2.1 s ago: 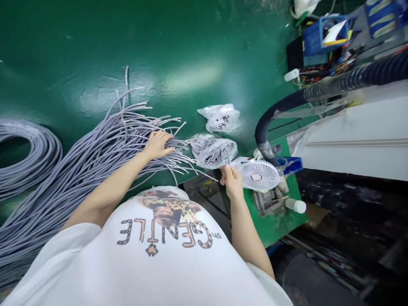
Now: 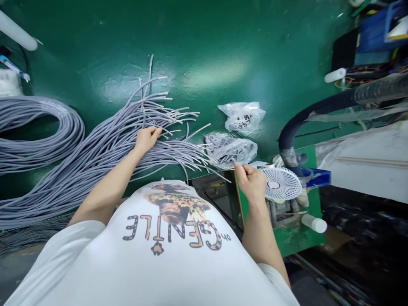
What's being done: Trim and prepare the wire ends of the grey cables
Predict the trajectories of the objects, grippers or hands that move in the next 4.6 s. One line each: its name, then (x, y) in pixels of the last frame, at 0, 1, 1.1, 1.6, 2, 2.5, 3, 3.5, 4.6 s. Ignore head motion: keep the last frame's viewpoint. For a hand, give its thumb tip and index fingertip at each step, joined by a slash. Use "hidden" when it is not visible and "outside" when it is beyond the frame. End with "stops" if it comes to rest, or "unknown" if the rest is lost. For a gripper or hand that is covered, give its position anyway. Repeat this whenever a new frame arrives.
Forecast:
left hand: (162, 128)/(160, 136) (122, 122)/(134, 126) (127, 124)/(135, 127) (186, 147)/(187, 147) (186, 152)/(184, 147) (188, 147)/(184, 144) (192, 148)/(188, 144) (183, 129)/(185, 121) (183, 127)/(182, 111)
right hand: (235, 163)/(243, 179) (188, 130)/(188, 120) (187, 131)/(187, 121) (191, 146)/(191, 147) (182, 147)/(190, 150) (228, 162)/(234, 173) (201, 117)/(199, 112) (192, 121)/(195, 126) (242, 157)/(245, 159)

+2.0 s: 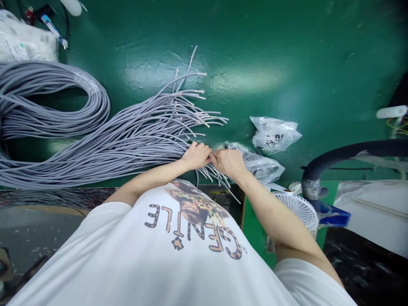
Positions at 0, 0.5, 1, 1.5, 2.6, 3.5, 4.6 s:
left hand: (212, 159)/(209, 153) (216, 155)/(210, 149) (220, 157)/(215, 151) (218, 136)/(223, 127) (218, 133)/(222, 116) (184, 145)/(183, 142) (189, 120)/(192, 104)
right hand: (211, 154)/(216, 158) (257, 183)/(261, 196) (239, 126)/(238, 120) (229, 129)/(229, 135) (272, 180)/(273, 182) (198, 130)/(193, 128) (212, 118)/(215, 125)

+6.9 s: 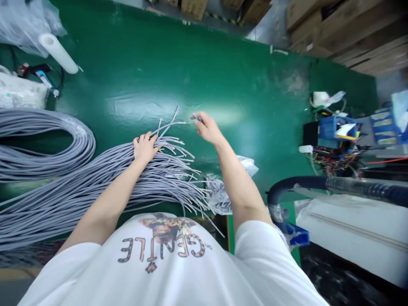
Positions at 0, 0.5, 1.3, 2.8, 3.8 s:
bundle of long grey cables: (89, 189) (89, 189) (89, 189) (77, 191) (89, 205)
left hand: (161, 145)/(158, 136) (165, 141)/(157, 136) (170, 143)/(158, 140) (148, 155)/(144, 137) (10, 245)/(20, 231)
right hand: (195, 121)/(190, 119) (193, 122)/(196, 120) (254, 227)/(244, 237) (222, 213)/(216, 207) (174, 245)/(174, 235)

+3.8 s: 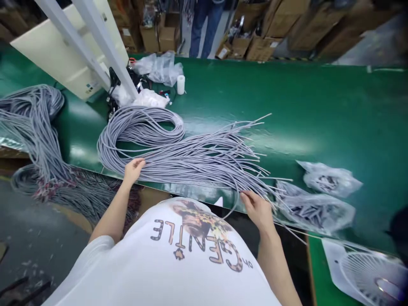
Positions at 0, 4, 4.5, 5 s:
clear plastic bag of grey cable offcuts: (314, 211) outside (371, 136) (330, 149)
right hand: (241, 192)/(238, 191) outside unknown

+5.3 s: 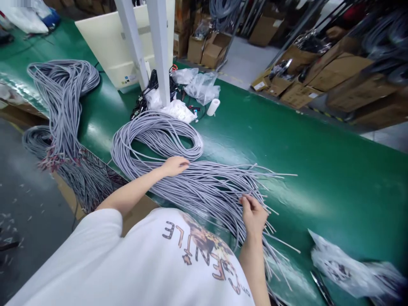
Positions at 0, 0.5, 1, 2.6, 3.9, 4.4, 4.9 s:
bundle of long grey cables: (178, 183) (178, 183) (169, 176) (139, 164) (138, 167) (135, 139) (134, 151)
left hand: (186, 167)/(188, 165) (162, 154)/(163, 153) (191, 127)/(193, 120) (125, 97)/(130, 109) (125, 172)/(139, 165) (126, 140)/(147, 137) (102, 162)/(126, 185)
right hand: (245, 198)/(242, 196) (231, 212)/(229, 210) (222, 197)/(219, 196) (205, 88)/(187, 89) (114, 139)/(116, 147) (131, 176)/(133, 175) (194, 166)/(184, 165)

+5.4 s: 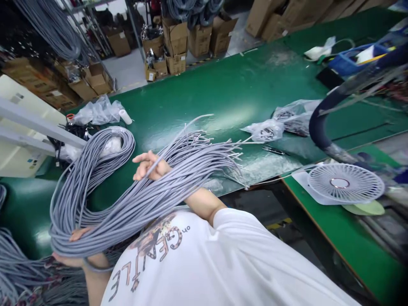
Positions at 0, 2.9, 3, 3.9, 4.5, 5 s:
bundle of long grey cables: (105, 225) (129, 170) (129, 171) (150, 163) (133, 186) (137, 190)
right hand: (150, 146)/(136, 156) (170, 146)/(172, 145) (172, 147)/(174, 146) unknown

